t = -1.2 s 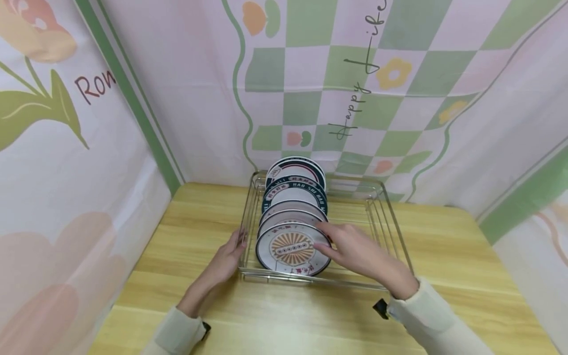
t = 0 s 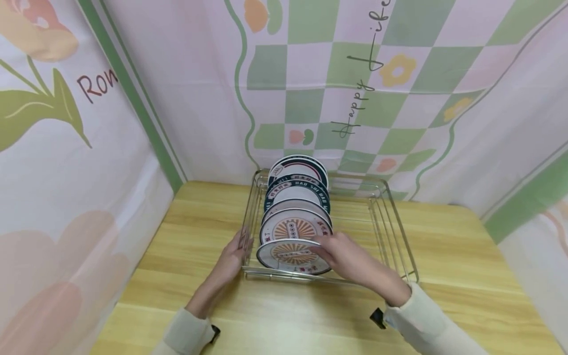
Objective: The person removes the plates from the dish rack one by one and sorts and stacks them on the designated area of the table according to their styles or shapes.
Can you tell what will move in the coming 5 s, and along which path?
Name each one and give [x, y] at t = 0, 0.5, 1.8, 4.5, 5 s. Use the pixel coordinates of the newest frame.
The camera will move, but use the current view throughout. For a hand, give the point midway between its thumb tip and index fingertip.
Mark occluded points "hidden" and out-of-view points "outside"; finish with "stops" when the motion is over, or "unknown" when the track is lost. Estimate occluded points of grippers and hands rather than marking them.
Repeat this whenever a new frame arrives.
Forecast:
white plate with orange sunburst: [294, 256] [297, 256] [377, 204] hidden hidden
right hand: [322, 253] [326, 251] [415, 208] unknown

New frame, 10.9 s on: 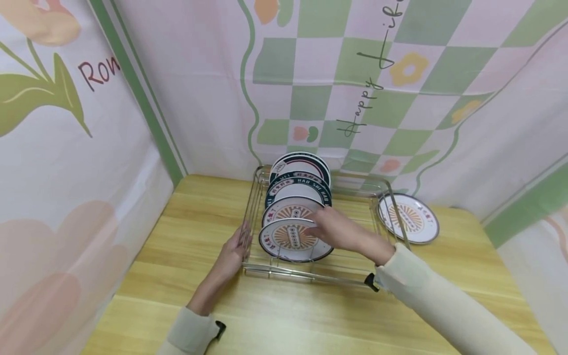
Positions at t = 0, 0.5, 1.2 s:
white plate with orange sunburst: [296, 239] [301, 234] [325, 217]
right hand: [314, 232] [321, 227] [345, 211]

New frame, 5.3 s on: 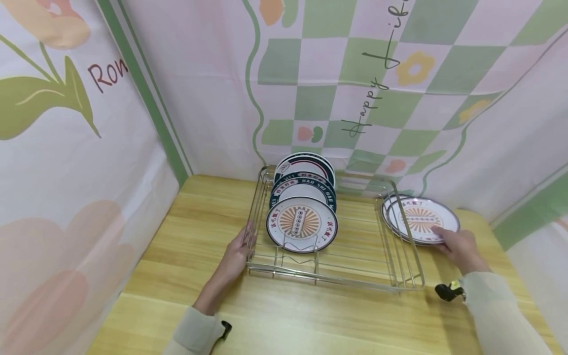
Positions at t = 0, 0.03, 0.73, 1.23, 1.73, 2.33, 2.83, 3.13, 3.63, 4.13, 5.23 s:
white plate with orange sunburst: [424, 220] [424, 220] [418, 220] [413, 219] stops

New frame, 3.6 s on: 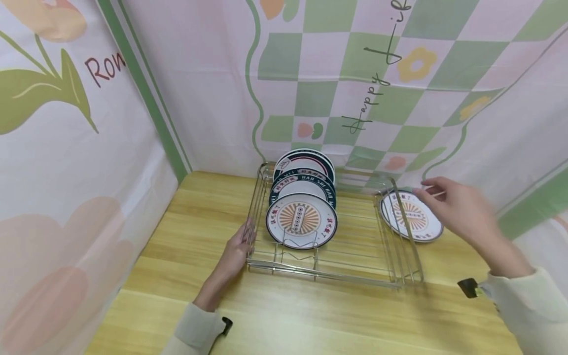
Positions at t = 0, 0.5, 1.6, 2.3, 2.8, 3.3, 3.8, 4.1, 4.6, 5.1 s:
white plate with orange sunburst: [301, 220] [301, 220] [301, 220] [300, 221] [300, 221] [300, 224] [300, 225] [301, 225] [306, 215] [324, 198]
right hand: [428, 188] [382, 187] [330, 201] [324, 209] [324, 213] [316, 217] [317, 219] [316, 218] [324, 207] [342, 191]

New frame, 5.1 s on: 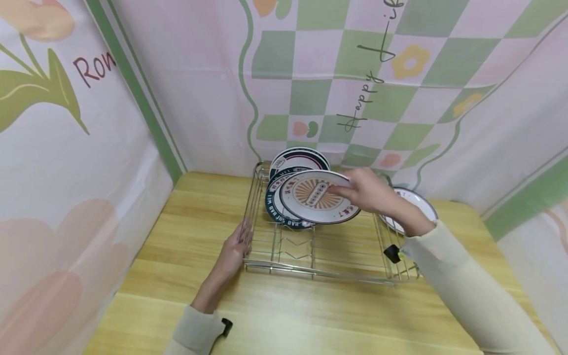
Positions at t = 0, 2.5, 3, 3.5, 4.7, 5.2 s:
white plate with orange sunburst: [320, 196] hidden hidden [418, 211] [410, 212] [408, 212]

